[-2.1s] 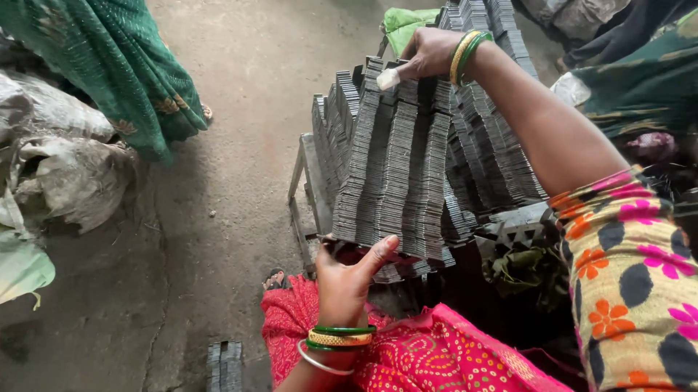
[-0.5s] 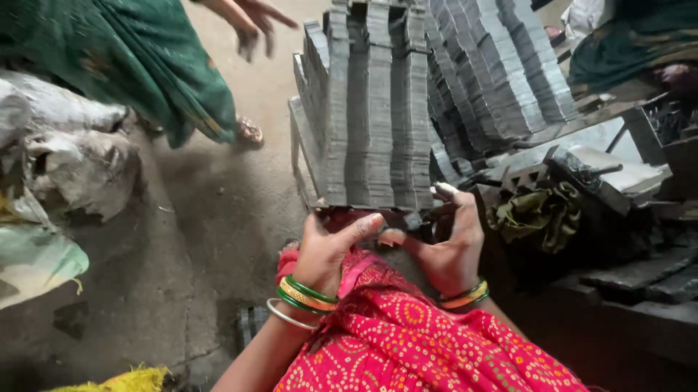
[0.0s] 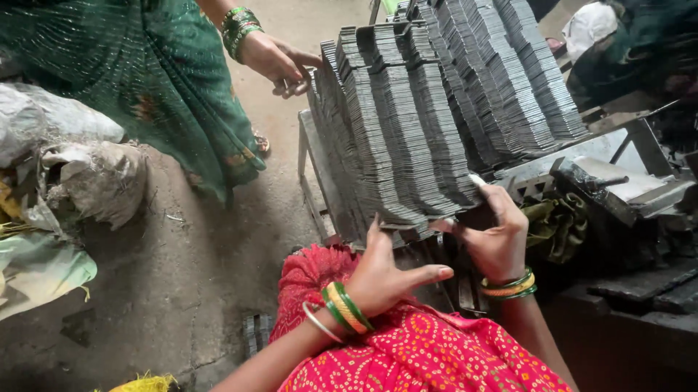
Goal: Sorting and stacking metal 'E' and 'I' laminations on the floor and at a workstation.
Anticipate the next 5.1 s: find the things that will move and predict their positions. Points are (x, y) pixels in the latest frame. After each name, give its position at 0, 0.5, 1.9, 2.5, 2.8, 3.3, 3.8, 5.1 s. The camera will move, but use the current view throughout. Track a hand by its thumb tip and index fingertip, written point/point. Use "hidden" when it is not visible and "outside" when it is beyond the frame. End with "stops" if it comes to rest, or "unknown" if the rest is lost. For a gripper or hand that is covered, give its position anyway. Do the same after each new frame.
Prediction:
thick stack of grey metal laminations: (406, 128) (407, 127) (406, 132) (397, 123) (438, 163) hidden hidden hidden
left hand: (439, 272)/(418, 218) (433, 256)/(351, 167) (200, 36)/outside (240, 288)/(228, 280) (282, 338)/(275, 339) outside outside outside
right hand: (435, 222)/(468, 178) (435, 225)/(477, 162) (434, 224)/(476, 163) (436, 225)/(458, 173) (437, 205)/(444, 188) (452, 178)/(453, 155) (505, 156)/(535, 134) (420, 298)/(421, 291)

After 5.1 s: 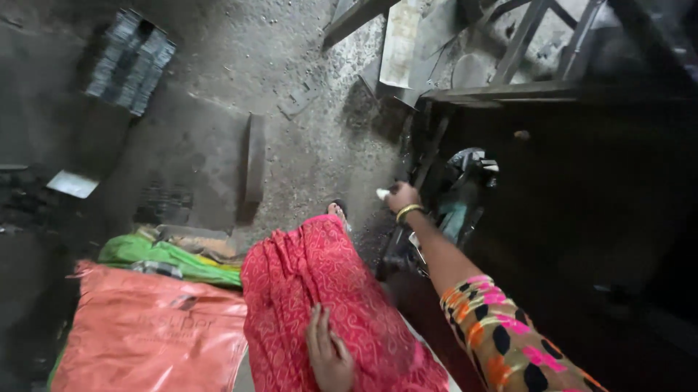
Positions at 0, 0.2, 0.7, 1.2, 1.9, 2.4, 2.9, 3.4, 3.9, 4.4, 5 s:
pale bent sheet-metal strip: (401, 44) (401, 44) (401, 44) (398, 62) (372, 73) stops
left hand: (331, 330)/(323, 308) (321, 267)/(310, 251) (337, 243)/(329, 232) (334, 243)/(329, 232) (338, 252)/(333, 242) (260, 338)/(263, 326) outside outside outside outside outside
right hand: (384, 194)/(390, 188) (393, 157)/(399, 149) (358, 106)/(371, 87) (394, 105)/(412, 75) (344, 172)/(349, 162) (415, 157)/(424, 162) (420, 254)/(418, 242) (448, 319)/(445, 290) (442, 344)/(449, 321) outside/(389, 373) (423, 377)/(442, 355)

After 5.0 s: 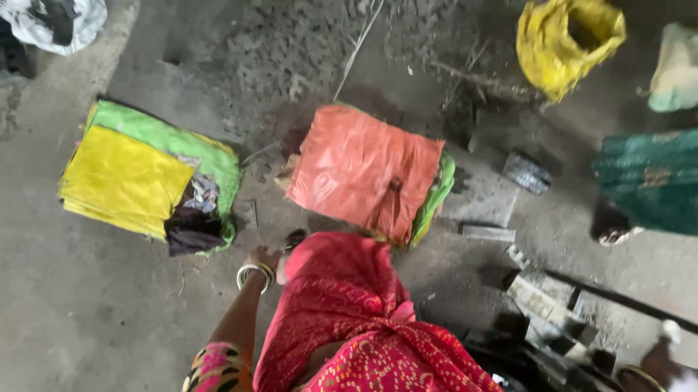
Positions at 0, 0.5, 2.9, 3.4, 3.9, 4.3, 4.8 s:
left hand: (280, 248)/(266, 245) (318, 163)/(317, 153) unknown
right hand: (584, 319)/(586, 328) (488, 277)/(492, 280) (322, 275)/(331, 286) (310, 265)/(322, 273) outside (337, 388)/outside (295, 363)/(303, 357)

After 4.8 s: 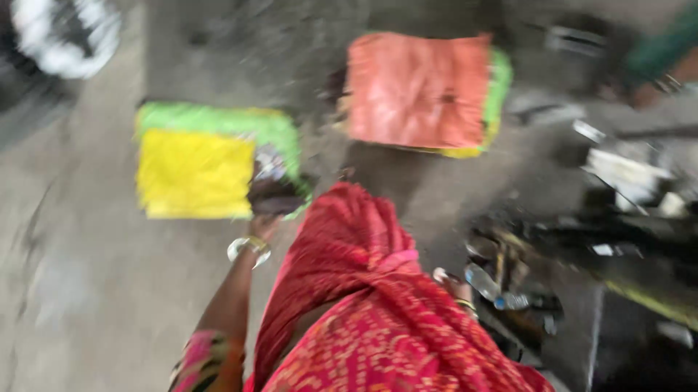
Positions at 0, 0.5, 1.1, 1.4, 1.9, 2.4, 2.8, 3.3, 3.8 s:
left hand: (282, 215)/(277, 223) (274, 247)/(262, 248) (214, 273)/(205, 273) (161, 300)/(162, 300) (59, 296)/(66, 295) (80, 309)/(91, 308) (60, 327)/(71, 324) (47, 267)/(56, 266) (10, 111)/(20, 118)
right hand: (441, 277)/(443, 273) (443, 257)/(448, 260) (427, 284)/(428, 285) (346, 241)/(349, 236) (267, 289)/(275, 298) (249, 261)/(262, 255) (270, 265)/(280, 259) (264, 254)/(275, 251) (181, 193)/(199, 195)

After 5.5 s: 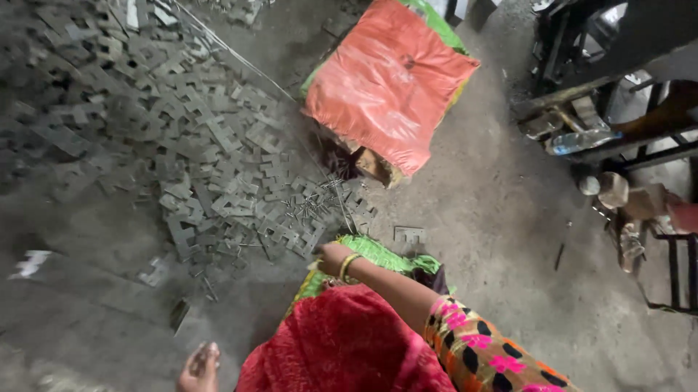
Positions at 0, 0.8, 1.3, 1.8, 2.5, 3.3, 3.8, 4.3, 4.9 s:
long dark metal strip with a bent end: (98, 292) (98, 292) (98, 292) (113, 292) (107, 327) (165, 316) stops
long looped metal wire: (238, 54) (238, 54) (238, 54) (279, 97) (329, 149) (347, 154) (350, 164) (341, 159) (346, 172)
left hand: (214, 346)/(206, 344) (109, 232)/(96, 234) (184, 314)/(170, 312) (182, 304)/(184, 304) (163, 360)/(163, 359) (238, 265)/(229, 259) (240, 218)/(216, 225) (240, 223)/(214, 228) (239, 220)/(210, 225)
right hand: (316, 264)/(315, 252) (244, 179)/(242, 173) (282, 204)/(273, 193) (305, 196)/(303, 181) (342, 208)/(348, 196) (360, 180)/(360, 174) (363, 207)/(365, 195) (348, 184)/(346, 177) (344, 197)/(333, 183)

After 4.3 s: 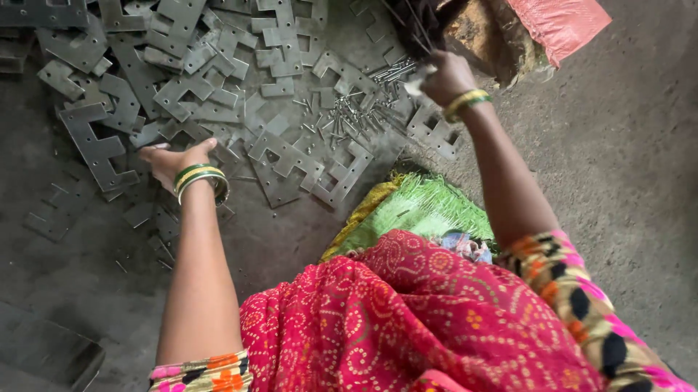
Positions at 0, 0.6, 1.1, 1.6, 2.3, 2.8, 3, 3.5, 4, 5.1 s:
long looped metal wire: (417, 27) (428, 54) (428, 54) (428, 54) (428, 54) (428, 54) (428, 54) (428, 54) (428, 54) hidden
small bunch of E-shaped laminations: hidden (194, 133) (185, 141) (194, 177) (188, 194) (187, 190) (191, 192) (199, 214) (191, 221) outside
dark E-shaped lamination: hidden hidden hidden (332, 75) (289, 209) (275, 230) (289, 226) stops
grey E-shaped lamination: (286, 159) (286, 159) (286, 159) (286, 159) (286, 159) (286, 159) (286, 159) (280, 142) (301, 108) hidden
left hand: (214, 145)/(163, 150) (213, 138)/(154, 144) (202, 150)/(190, 157) (198, 179)/(186, 173) (191, 195)/(181, 182) (204, 197)/(190, 182) (204, 198)/(190, 185) (205, 214)/(189, 205) (205, 222)/(189, 214) outside
right hand: (426, 81)/(422, 66) (413, 108)/(394, 78) (347, 88)/(352, 63) (340, 88)/(345, 76) (294, 219)/(295, 203) (300, 248)/(288, 234) (294, 210)/(295, 192) (294, 163)/(297, 138) (309, 113)/(317, 88) (290, 170)/(279, 150)

